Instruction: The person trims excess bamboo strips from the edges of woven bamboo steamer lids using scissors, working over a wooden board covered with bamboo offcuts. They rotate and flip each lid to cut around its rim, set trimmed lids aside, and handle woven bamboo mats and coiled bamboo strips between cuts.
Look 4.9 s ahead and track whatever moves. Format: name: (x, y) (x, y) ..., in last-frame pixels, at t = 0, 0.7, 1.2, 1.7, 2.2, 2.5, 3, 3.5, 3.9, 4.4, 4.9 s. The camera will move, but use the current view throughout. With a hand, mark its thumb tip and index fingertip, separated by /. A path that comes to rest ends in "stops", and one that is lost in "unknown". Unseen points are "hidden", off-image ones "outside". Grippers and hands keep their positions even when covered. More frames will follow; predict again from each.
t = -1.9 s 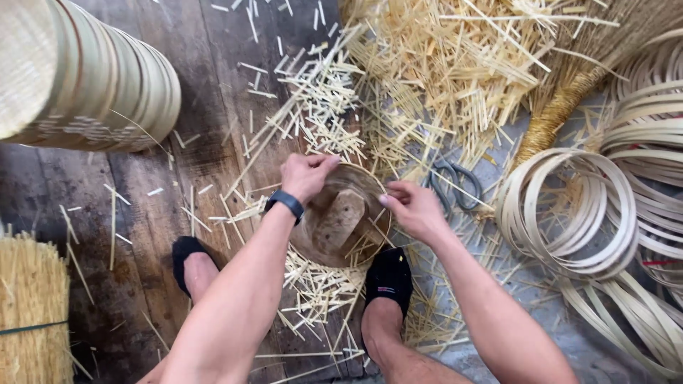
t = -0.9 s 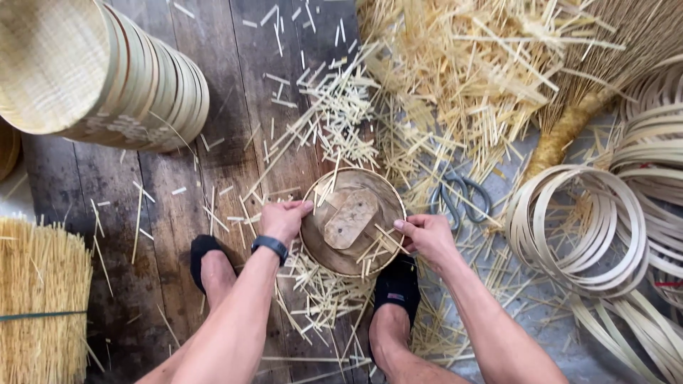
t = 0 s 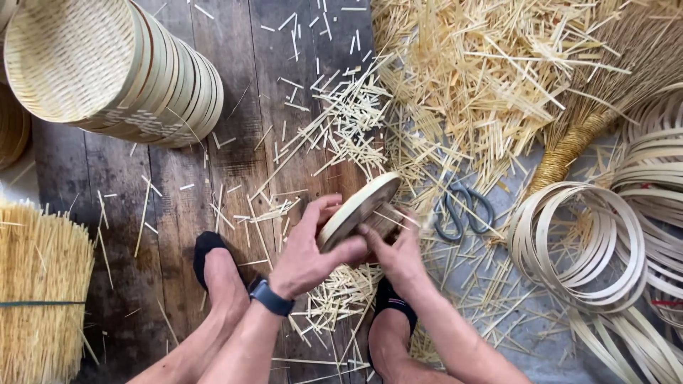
round wooden mold with handle: (368, 217) (442, 223) (423, 233) (427, 229) (423, 224) (417, 227) (345, 219) (338, 209) (355, 199) hidden hidden
round woven bamboo lid: (357, 210) (323, 209) (311, 209) (130, 30) (46, 46) (41, 45) (45, 62) stops
woven bamboo mat: hidden hidden hidden hidden hidden hidden outside outside outside (335, 217) (333, 213)
left hand: (354, 242)/(336, 195) (319, 197)/(293, 175) (371, 190)/(339, 174) (149, 112)/(174, 88) (89, 112)/(104, 87) (102, 109)/(84, 72) (295, 214)/(279, 194) (213, 252)/(196, 231) (228, 273)/(211, 244) (364, 285)/(366, 261) (283, 217)/(277, 207)
right hand: (360, 231)/(392, 206) (463, 227)/(468, 203) (440, 236)/(447, 209) (445, 230)/(454, 202) (442, 229)/(449, 201) (434, 230)/(439, 199) (383, 219)/(377, 215) (385, 224)/(376, 229) (415, 214)/(407, 215) (388, 222)/(388, 214) (383, 219)/(389, 208)

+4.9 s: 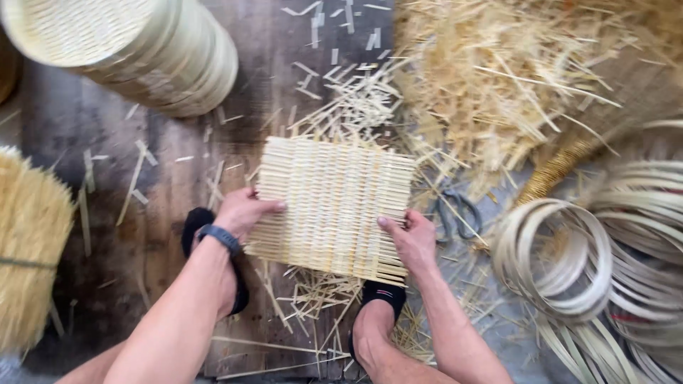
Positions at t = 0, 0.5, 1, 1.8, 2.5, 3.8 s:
bamboo hoop: hidden (564, 268) (524, 239) (409, 349) (353, 210) (344, 197)
left hand: (282, 207)/(276, 196) (257, 174)/(225, 155) (375, 200)/(374, 159) (335, 175)/(346, 249) (280, 140)/(284, 166) (296, 188)/(290, 180)
right hand: (380, 221)/(386, 212) (541, 286)/(544, 289) (617, 276)/(606, 269) (362, 252)/(356, 240) (454, 162)/(449, 199) (394, 198)/(401, 189)

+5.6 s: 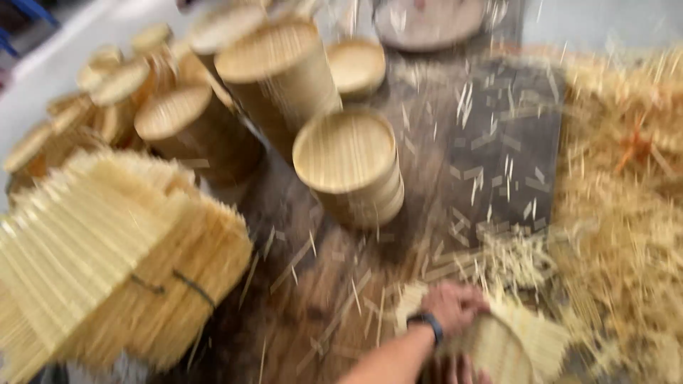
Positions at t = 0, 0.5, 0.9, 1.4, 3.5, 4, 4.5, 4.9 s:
round wooden mold with handle: hidden hidden hidden hidden (486, 356) (483, 356) (499, 375) (498, 373)
woven bamboo mat: (486, 347) (479, 335) (471, 338) (457, 328) (528, 374) (523, 372) outside (565, 378)
bamboo hoop: (480, 352) (474, 343) (474, 343) (451, 329) (486, 356) (483, 356) (499, 375) (498, 373)
left hand: (483, 308)/(481, 303) (476, 308)/(486, 304) (483, 320)/(480, 323) (473, 295)/(468, 306) (422, 352)/(407, 336) (401, 353)/(390, 354) outside/(530, 376) outside/(490, 333)

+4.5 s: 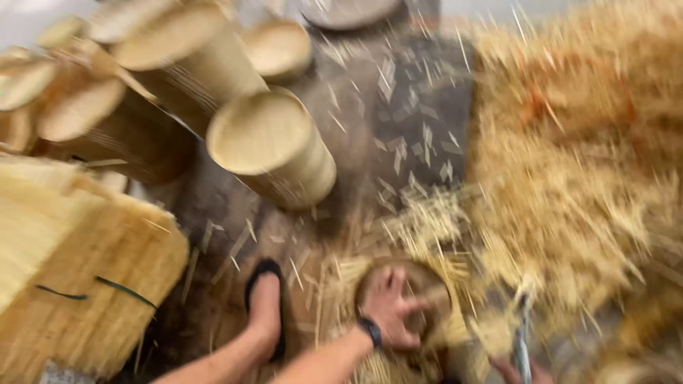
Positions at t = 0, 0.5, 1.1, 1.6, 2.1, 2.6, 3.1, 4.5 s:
large gray scissors: (523, 341) (512, 379) (465, 330) (467, 310) (467, 318) (468, 313) stops
left hand: (419, 346)/(427, 301) (413, 321)/(399, 270) (407, 323)/(413, 279) (404, 324)/(412, 280) (388, 321)/(419, 291) (412, 341)/(420, 302) (413, 333)/(401, 269) (389, 323)/(414, 279)
right hand: (480, 358)/(493, 368) (501, 357)/(510, 360) (458, 346)/(492, 347) (478, 327)/(496, 331) (490, 331)/(498, 339) (492, 327)/(500, 334) (490, 333)/(498, 339) (472, 328)/(502, 338)

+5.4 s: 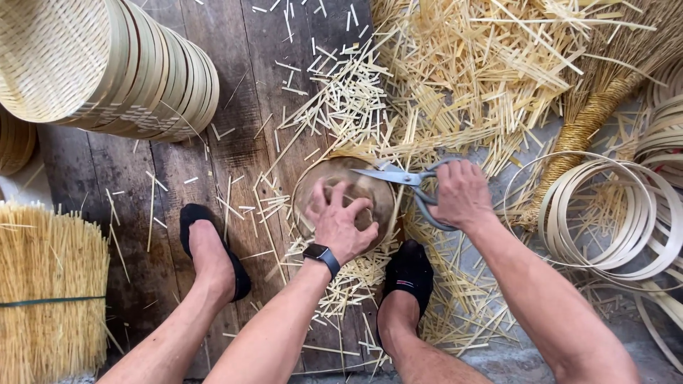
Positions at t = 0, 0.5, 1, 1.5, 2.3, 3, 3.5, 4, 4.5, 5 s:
round wooden mold with handle: (345, 206) (349, 209) (348, 205) (338, 205) (350, 202) (359, 224) (362, 226) (359, 215) (363, 204) (352, 218)
woven bamboo mat: (345, 206) (349, 209) (348, 205) (338, 205) (350, 202) (359, 224) (362, 226) (359, 215) (363, 204) (352, 218)
bamboo hoop: (345, 206) (349, 209) (348, 205) (338, 205) (350, 202) (359, 224) (362, 226) (359, 215) (363, 204) (352, 218)
large gray scissors: (411, 179) (406, 180) (404, 178) (443, 163) (455, 204) (413, 258) stops
left hand: (374, 227)/(366, 206) (375, 238)/(373, 222) (367, 229)/(365, 191) (370, 214)/(338, 176) (386, 55)/(370, 56) (367, 163)/(358, 165) (370, 168)/(358, 170) (307, 205)/(299, 210) (334, 243)/(336, 239) (317, 249)/(313, 247)
right hand: (422, 192)/(449, 178) (425, 190)/(443, 180) (435, 187)/(445, 181) (437, 182)/(456, 184) (443, 244)/(432, 243) (402, 208)/(401, 207) (405, 205)/(412, 205) (414, 198)/(415, 199) (412, 209)/(411, 212) (413, 206)/(431, 188)

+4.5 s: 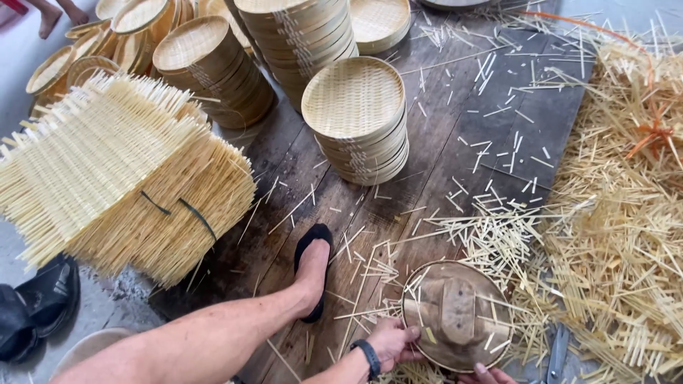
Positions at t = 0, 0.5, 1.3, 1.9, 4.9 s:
round wooden mold with handle: (457, 316) (461, 315) (553, 367) (544, 371) (449, 318)
woven bamboo mat: (457, 316) (461, 316) (421, 302) (429, 284) (367, 92)
bamboo hoop: (457, 316) (461, 316) (421, 302) (429, 284) (367, 92)
woven bamboo mat: (91, 165) (91, 165) hidden hidden (124, 152)
left hand: (419, 325)/(421, 325) (421, 316)/(414, 312) (399, 256)/(391, 275) (482, 296)/(447, 263) (330, 247)/(331, 259)
right hand: (480, 361)/(474, 363) (497, 354)/(519, 354) (561, 377)/(587, 372) (524, 371)/(584, 370) (510, 376)/(509, 375)

